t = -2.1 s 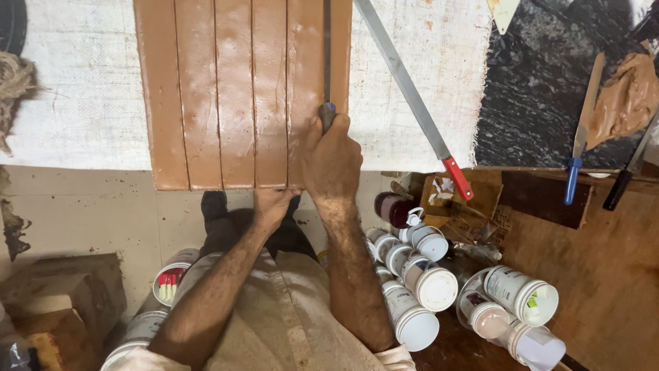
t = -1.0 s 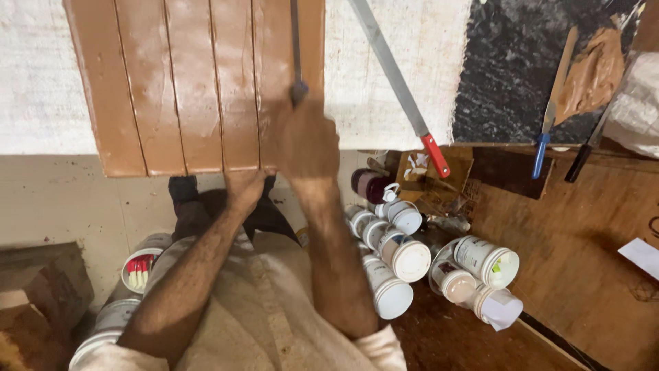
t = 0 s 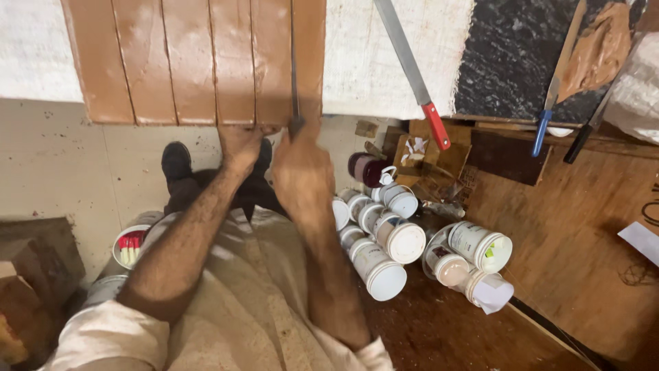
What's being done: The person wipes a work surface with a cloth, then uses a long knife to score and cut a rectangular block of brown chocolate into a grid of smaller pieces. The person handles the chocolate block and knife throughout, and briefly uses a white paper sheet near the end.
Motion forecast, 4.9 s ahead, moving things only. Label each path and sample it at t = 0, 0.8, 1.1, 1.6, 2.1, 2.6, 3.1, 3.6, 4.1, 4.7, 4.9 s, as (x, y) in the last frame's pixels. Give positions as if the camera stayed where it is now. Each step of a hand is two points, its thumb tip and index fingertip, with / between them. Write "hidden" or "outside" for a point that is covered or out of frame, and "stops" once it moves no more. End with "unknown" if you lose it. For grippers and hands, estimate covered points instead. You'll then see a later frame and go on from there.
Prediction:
rectangular chocolate block: (198, 49) (203, 55) (204, 56) (208, 46) outside (181, 9) (159, 14) (121, 9) outside outside outside
long knife with dark handle: (295, 67) (294, 78) (293, 85) (289, 130) (408, 191) (418, 28) stops
left hand: (269, 122)/(265, 120) (273, 124)/(266, 118) (274, 123)/(269, 114) (273, 122)/(266, 109) (278, 142)/(280, 106) (228, 192)/(229, 155) (140, 125)/(149, 95) (120, 43)/(140, 16) (134, 14)/outside outside (180, 7)/outside
right hand: (283, 133)/(308, 124) (281, 173)/(298, 172) (279, 177)/(295, 176) (277, 196)/(290, 196) (374, 267)/(382, 263) (374, 110)/(372, 96) (267, 137)/(248, 102) (227, 192)/(209, 155) (248, 153)/(242, 108) (268, 144)/(264, 105) (273, 144)/(267, 102)

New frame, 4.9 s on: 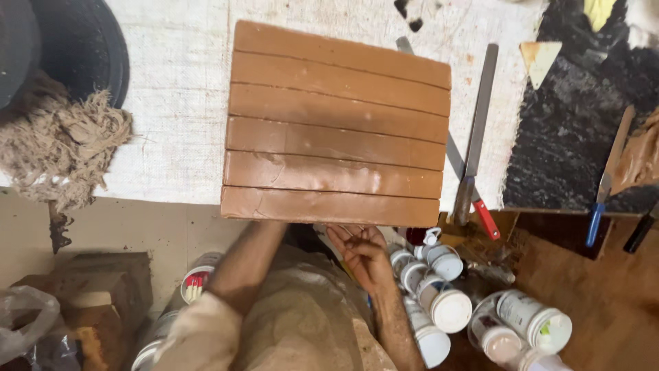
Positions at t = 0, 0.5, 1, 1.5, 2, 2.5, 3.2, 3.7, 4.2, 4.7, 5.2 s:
rectangular chocolate block: (337, 129) (318, 134) (328, 130) (328, 130) (328, 130) (328, 130) (328, 130) (334, 127) (339, 128) (328, 132) (327, 138)
long knife with dark handle: (476, 134) (476, 134) (476, 134) (476, 134) (476, 134) (476, 134) (473, 98) (456, 144) (454, 151) (413, 142) (407, 144)
frayed beige rag: (60, 142) (60, 142) (58, 156) (54, 258) (21, 230) (99, 164) (95, 131) stops
left hand: (291, 148)/(303, 130) (264, 246)/(267, 222) (111, 147)/(58, 147) (62, 267)/(34, 253) outside (77, 154)/(66, 151) (173, 193)/(146, 174) (322, 211)/(323, 187) (334, 211)/(334, 192) (330, 220)/(325, 192) (340, 218)/(336, 194)
right hand: (351, 250)/(346, 212) (349, 260)/(338, 215) (296, 295)/(282, 254) (81, 280)/(70, 252) outside (227, 305)/(207, 290) (452, 188)/(476, 167) (445, 225)/(453, 212) (438, 229)/(443, 216) (410, 226)/(420, 212) (400, 226)/(410, 215)

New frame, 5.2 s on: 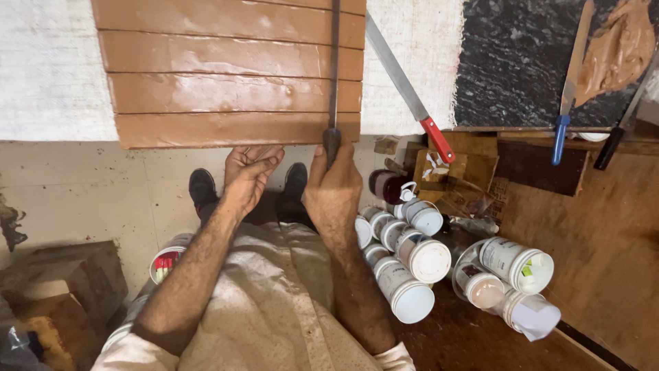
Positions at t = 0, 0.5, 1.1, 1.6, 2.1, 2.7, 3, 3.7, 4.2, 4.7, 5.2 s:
rectangular chocolate block: (232, 59) (230, 73) (221, 81) (240, 77) (227, 81) (224, 82) (233, 80) (235, 80) (239, 74) (237, 63) (231, 48)
long knife with dark handle: (335, 64) (322, 91) (320, 97) (293, 97) (278, 100) (273, 101) (248, 100) (233, 100) (185, 93) (378, 89) (364, 43)
left hand: (273, 162)/(265, 134) (294, 153)/(292, 137) (289, 157)/(288, 139) (269, 158)/(268, 142) (253, 157)/(252, 141) (247, 157)/(247, 139) (227, 158)/(227, 142) (200, 159)/(198, 143) (178, 158)/(172, 138) (230, 160)/(228, 145) (273, 162)/(271, 143)
right hand: (320, 149)/(334, 138) (311, 174)/(331, 157) (310, 176)/(328, 159) (281, 178)/(300, 159) (264, 178)/(282, 160) (256, 175)/(275, 156) (233, 179)/(252, 159) (205, 181)/(223, 162) (160, 180)/(180, 160) (278, 184)/(297, 173) (337, 150)/(346, 144)

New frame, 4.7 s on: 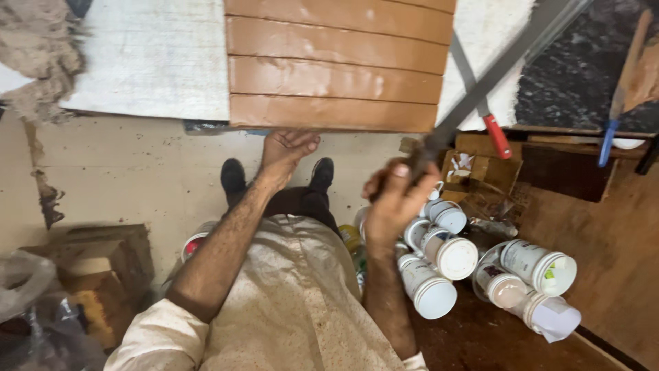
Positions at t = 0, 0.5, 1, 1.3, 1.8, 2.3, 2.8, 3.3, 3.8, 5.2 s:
rectangular chocolate block: (338, 54) (327, 40) (313, 46) (304, 50) (301, 53) (299, 56) (298, 56) (301, 57) (295, 63) (311, 91)
long knife with dark handle: (488, 82) (481, 37) (446, 22) (437, 26) (431, 30) (429, 32) (431, 33) (433, 35) (423, 44) (405, 127)
left hand: (313, 145)/(311, 131) (350, 149)/(349, 131) (364, 145)/(363, 131) (359, 139)/(356, 129) (356, 139)/(353, 132) (357, 140)/(352, 130) (355, 137)/(351, 128) (357, 139)/(352, 129) (358, 139)/(353, 129) (368, 132)/(361, 131)
right hand: (398, 164)/(411, 155) (445, 136)/(449, 131) (425, 84)/(431, 94) (418, 81)/(420, 95) (413, 78)/(421, 90) (412, 76)/(416, 90) (414, 75)/(420, 88) (415, 74)/(420, 89) (410, 82)/(417, 93) (396, 178)/(407, 183)

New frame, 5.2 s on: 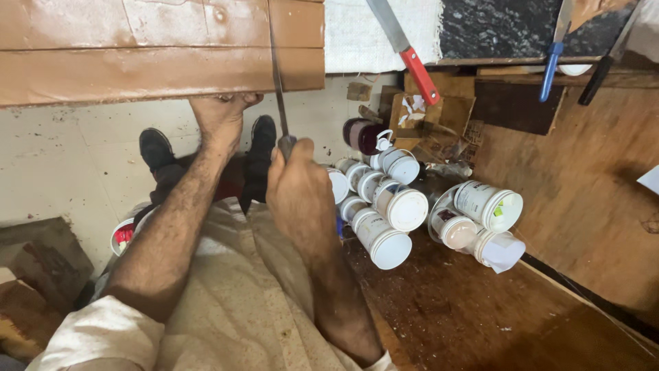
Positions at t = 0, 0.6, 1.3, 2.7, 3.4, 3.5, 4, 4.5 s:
rectangular chocolate block: (154, 31) (145, 23) (141, 9) outside outside outside outside outside
long knife with dark handle: (277, 74) (277, 87) (273, 64) outside outside outside outside outside
left hand: (255, 85)/(245, 84) (253, 82)/(245, 80) (258, 85)/(252, 85) (197, 98)/(191, 84) (200, 95)/(186, 78) (200, 95)/(186, 78) (196, 90)/(192, 83) (195, 88)/(194, 84)
right hand: (274, 144)/(294, 149) (274, 159)/(292, 160) (266, 146)/(286, 148) outside/(204, 19) outside outside outside outside

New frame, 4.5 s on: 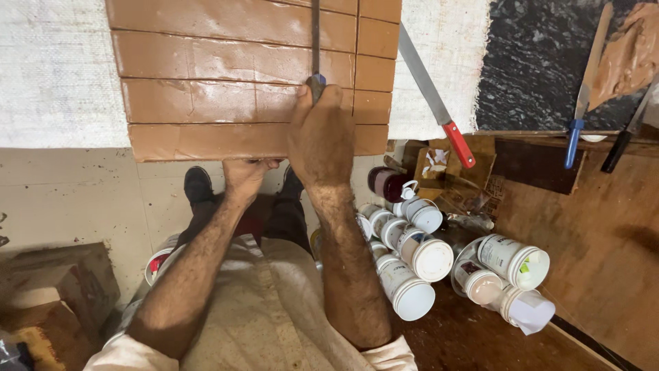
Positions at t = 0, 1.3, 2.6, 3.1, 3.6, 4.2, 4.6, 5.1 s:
rectangular chocolate block: (257, 62) (238, 93) (252, 100) (265, 70) (259, 22) (255, 39) (254, 42) (254, 45)
long knife with dark handle: (315, 37) (301, 122) (301, 170) (305, 176) (312, 188) outside outside (229, 11)
left hand: (274, 153)/(273, 149) (274, 151)/(267, 145) (278, 148)/(270, 145) (287, 150)/(278, 137) (261, 158)/(259, 143) (214, 147)/(208, 141) stops
right hand: (303, 86)/(315, 103) (293, 188)/(311, 195) (290, 223)/(304, 227) (294, 259)/(308, 257) (300, 297)/(313, 283) (212, 85)/(237, 107) (218, 81)/(240, 102) (219, 82)/(243, 102)

